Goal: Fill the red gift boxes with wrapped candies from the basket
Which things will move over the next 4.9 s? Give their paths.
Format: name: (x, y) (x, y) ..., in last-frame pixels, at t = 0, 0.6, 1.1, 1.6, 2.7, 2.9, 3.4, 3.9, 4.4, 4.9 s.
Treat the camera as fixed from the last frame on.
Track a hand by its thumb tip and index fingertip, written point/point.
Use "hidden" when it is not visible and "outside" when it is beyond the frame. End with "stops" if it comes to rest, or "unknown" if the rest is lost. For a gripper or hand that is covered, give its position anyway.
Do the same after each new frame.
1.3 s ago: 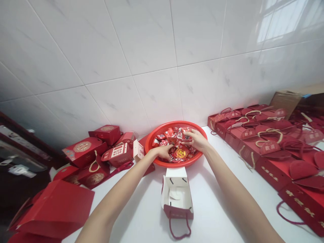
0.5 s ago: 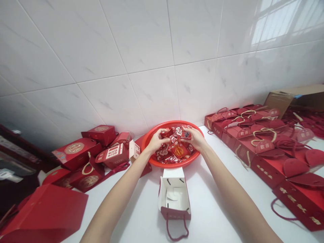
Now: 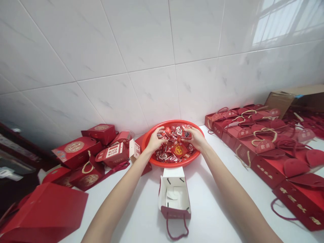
handful of red wrapped candies: (186, 134) (186, 135) (188, 134) (189, 132) (195, 128) (195, 128) (194, 128) (195, 128) (194, 128) (191, 130)
left hand: (167, 141)/(164, 128) (168, 141)/(168, 136) (174, 155)/(175, 151) (177, 159)/(178, 147) (180, 147)/(176, 147) (172, 148)/(171, 147) (186, 134)/(186, 131) unknown
right hand: (183, 129)/(185, 128) (182, 130)/(185, 129) (184, 128)/(185, 128) (187, 127)/(188, 127) (197, 124)/(199, 124) (197, 124)/(199, 124) (196, 124)/(198, 125) (196, 124)/(197, 125) (195, 124)/(198, 124) (190, 126)/(192, 125)

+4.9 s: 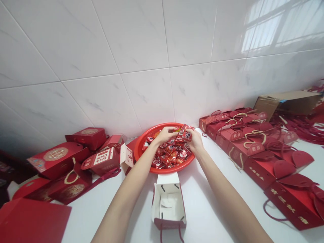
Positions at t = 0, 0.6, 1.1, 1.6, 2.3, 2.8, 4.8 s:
red gift box with dark red cord handles: (169, 206) (169, 206) (169, 206) (169, 206) (169, 206) (169, 206) (181, 225)
handful of red wrapped candies: (186, 134) (189, 132) (190, 132) (189, 133) (168, 148) (166, 176) (176, 233)
left hand: (182, 133)/(179, 134) (178, 136)/(179, 132) (181, 143)/(180, 140) (181, 142)/(180, 139) (166, 170)/(167, 157) (160, 194)/(158, 199) (159, 232)/(150, 226)
right hand: (185, 129)/(187, 128) (190, 128)/(194, 128) (190, 128)/(194, 128) (191, 128)/(193, 128) (170, 152)/(168, 150) (163, 185)/(162, 186) (203, 241)/(192, 205)

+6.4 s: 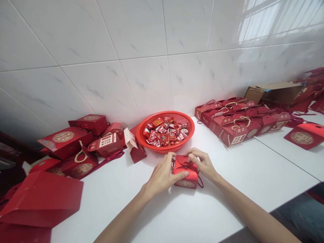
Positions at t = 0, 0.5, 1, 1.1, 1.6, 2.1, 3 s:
red gift box with dark red cord handles: (185, 173) (185, 172) (183, 171) (183, 171) (183, 170) (183, 173) (194, 164)
left hand: (187, 172)/(178, 160) (187, 168)/(179, 160) (182, 164)/(177, 161) (183, 164)/(175, 163) (180, 166)/(178, 162) (177, 166)/(176, 150) (195, 159)/(178, 133)
right hand: (188, 155)/(187, 163) (192, 151)/(191, 153) (190, 157)/(195, 164) (191, 157)/(196, 162) (189, 160)/(197, 161) (186, 153)/(189, 150) (187, 137)/(192, 139)

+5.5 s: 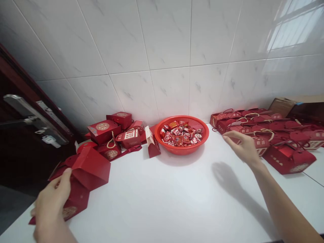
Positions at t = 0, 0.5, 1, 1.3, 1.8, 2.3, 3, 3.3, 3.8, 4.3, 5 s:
red gift box with rounded flaps and gold emblem: hidden (111, 176) (125, 190) (167, 174) (183, 172) (184, 172) (184, 173) (180, 173) (179, 175) (179, 174) (178, 169)
plain-sided red gift box: (92, 168) (125, 156) stops
right hand: (225, 136)/(223, 137) (208, 147)/(207, 150) (200, 155)/(199, 158) (186, 172)/(178, 161) (185, 162)/(182, 157) (185, 164)/(183, 165) (186, 171)/(192, 171) (189, 189)/(182, 158) (188, 190)/(182, 157) (185, 190)/(183, 156) (186, 181)/(189, 152)

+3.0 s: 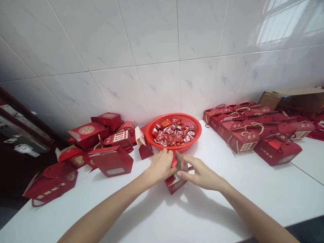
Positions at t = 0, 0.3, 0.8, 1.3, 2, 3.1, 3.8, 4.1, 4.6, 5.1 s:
red gift box with rounded flaps and gold emblem: (176, 175) (172, 176) (171, 177) (171, 176) (171, 170) stops
left hand: (172, 165)/(171, 161) (167, 153)/(163, 156) (164, 160)/(169, 161) (167, 164)/(160, 171) (163, 176)/(163, 152) (160, 142)/(168, 136) (165, 132)/(167, 128) (170, 127)/(169, 123) (165, 134)/(168, 134) (165, 144)/(167, 137)
right hand: (177, 173)/(184, 172) (182, 192)/(173, 159) (181, 193)/(174, 157) (178, 192)/(175, 156) (178, 183)/(181, 151) (172, 144)/(172, 138) (176, 127)/(178, 130) (174, 126)/(178, 128) (177, 124)/(182, 125) (177, 122)/(179, 123)

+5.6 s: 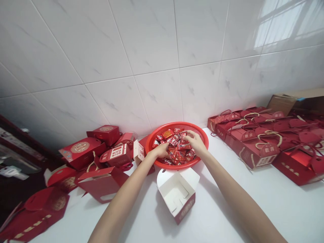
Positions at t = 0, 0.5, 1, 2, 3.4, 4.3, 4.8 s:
handful of red wrapped candies: (185, 140) (186, 138) (185, 138) (185, 139) (181, 136) (185, 137) (178, 178)
left hand: (169, 159)/(171, 148) (172, 147)/(169, 147) (169, 135)/(166, 136) unknown
right hand: (183, 137)/(183, 136) (181, 136)/(186, 136) (181, 136)/(187, 137) (182, 135)/(185, 136) (180, 135)/(180, 134) (183, 131)/(184, 132) (174, 178)/(172, 178)

